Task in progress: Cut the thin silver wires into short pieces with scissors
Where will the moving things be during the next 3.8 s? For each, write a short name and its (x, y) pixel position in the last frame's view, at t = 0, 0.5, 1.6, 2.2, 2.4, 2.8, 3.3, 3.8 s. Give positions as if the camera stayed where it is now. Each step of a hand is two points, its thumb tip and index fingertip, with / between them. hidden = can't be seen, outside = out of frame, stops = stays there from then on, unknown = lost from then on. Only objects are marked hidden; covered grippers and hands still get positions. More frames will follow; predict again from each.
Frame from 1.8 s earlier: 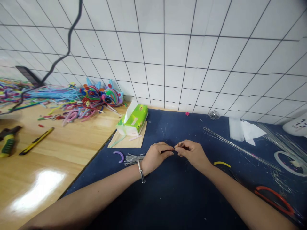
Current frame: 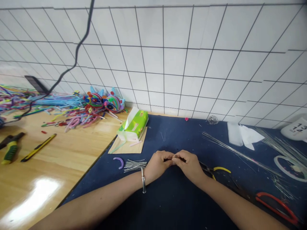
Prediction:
right hand: (175, 160)/(174, 163) (176, 159)/(176, 161) (177, 160)/(175, 155) (173, 161)/(171, 163) (174, 161)/(171, 161) (175, 160)/(173, 162) (177, 161)/(174, 160) (181, 155)/(178, 157)

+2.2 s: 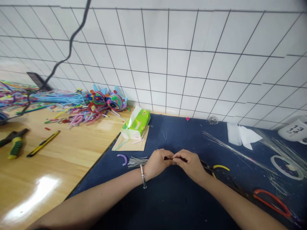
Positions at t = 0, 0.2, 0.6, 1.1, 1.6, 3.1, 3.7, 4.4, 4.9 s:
small bunch of short silver wires: (172, 159) (173, 156) (173, 158) (175, 158) (178, 160) (159, 133) (155, 139) (152, 141) (152, 141)
left hand: (176, 162)/(175, 164) (175, 159)/(177, 159) (176, 160)/(177, 160) (178, 160)/(177, 160) (179, 161)/(180, 163) (157, 141)/(156, 142) (153, 142)/(151, 140) (139, 163)/(139, 165) (138, 161)/(138, 163)
right hand: (176, 158)/(173, 159) (177, 158)/(174, 158) (178, 157)/(176, 159) (179, 158)/(177, 157) (184, 153)/(180, 155) (183, 150)/(183, 154) (181, 152)/(181, 156) stops

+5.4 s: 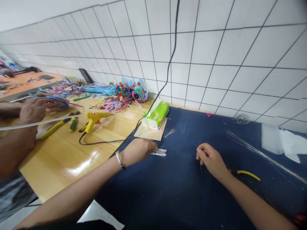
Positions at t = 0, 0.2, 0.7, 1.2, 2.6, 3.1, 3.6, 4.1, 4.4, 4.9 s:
small bunch of short silver wires: hidden hidden (175, 149) hidden (196, 152) (194, 153) (192, 153) (192, 152) (200, 148) (197, 151)
left hand: (155, 149)/(156, 152) (153, 149)/(155, 152) (170, 150)/(172, 153) (153, 147)/(153, 150) (195, 154)/(199, 158) (196, 155)/(197, 159) (194, 156)/(195, 160) (193, 156)/(196, 151) (192, 145)/(200, 146) (189, 147)/(203, 152)
right hand: (200, 151)/(198, 154) (200, 151)/(198, 154) (202, 151)/(200, 154) (203, 150)/(202, 153) (203, 151)/(198, 151) (199, 154)/(196, 155) (197, 154)/(194, 155) (197, 155)/(194, 156) (206, 150)/(203, 149) (203, 153)/(199, 152)

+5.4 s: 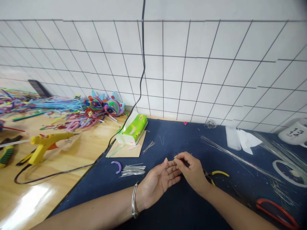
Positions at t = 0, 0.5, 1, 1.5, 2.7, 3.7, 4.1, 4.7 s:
red-handled scissors: (270, 210) (270, 210) (270, 210) (270, 210) (270, 210) hidden hidden (207, 196)
small bunch of short silver wires: (174, 160) (174, 161) (175, 162) (176, 165) (177, 163) (176, 164) (181, 169) (184, 180)
left hand: (167, 159)/(180, 162) (166, 158)/(179, 161) (169, 162)/(177, 164) (173, 167)/(177, 168) (175, 172)/(176, 170) (176, 173)/(176, 169) (179, 180)/(180, 176) (181, 188)/(182, 186)
right hand: (178, 161)/(176, 160) (179, 160)/(176, 160) (179, 159)/(178, 161) (181, 158)/(179, 161) (222, 185)/(216, 175) unknown

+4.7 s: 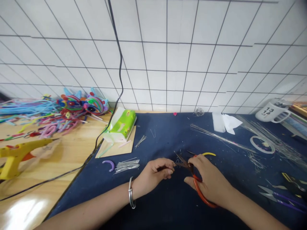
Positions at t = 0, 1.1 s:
left hand: (173, 171)/(174, 170) (175, 175)/(179, 174)

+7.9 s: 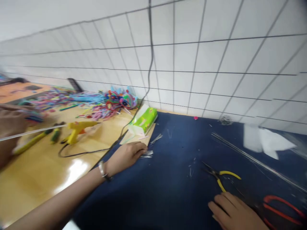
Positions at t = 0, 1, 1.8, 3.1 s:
left hand: (146, 152)/(148, 153) (196, 174)/(195, 181) (196, 175)/(196, 181) (197, 177)/(195, 182)

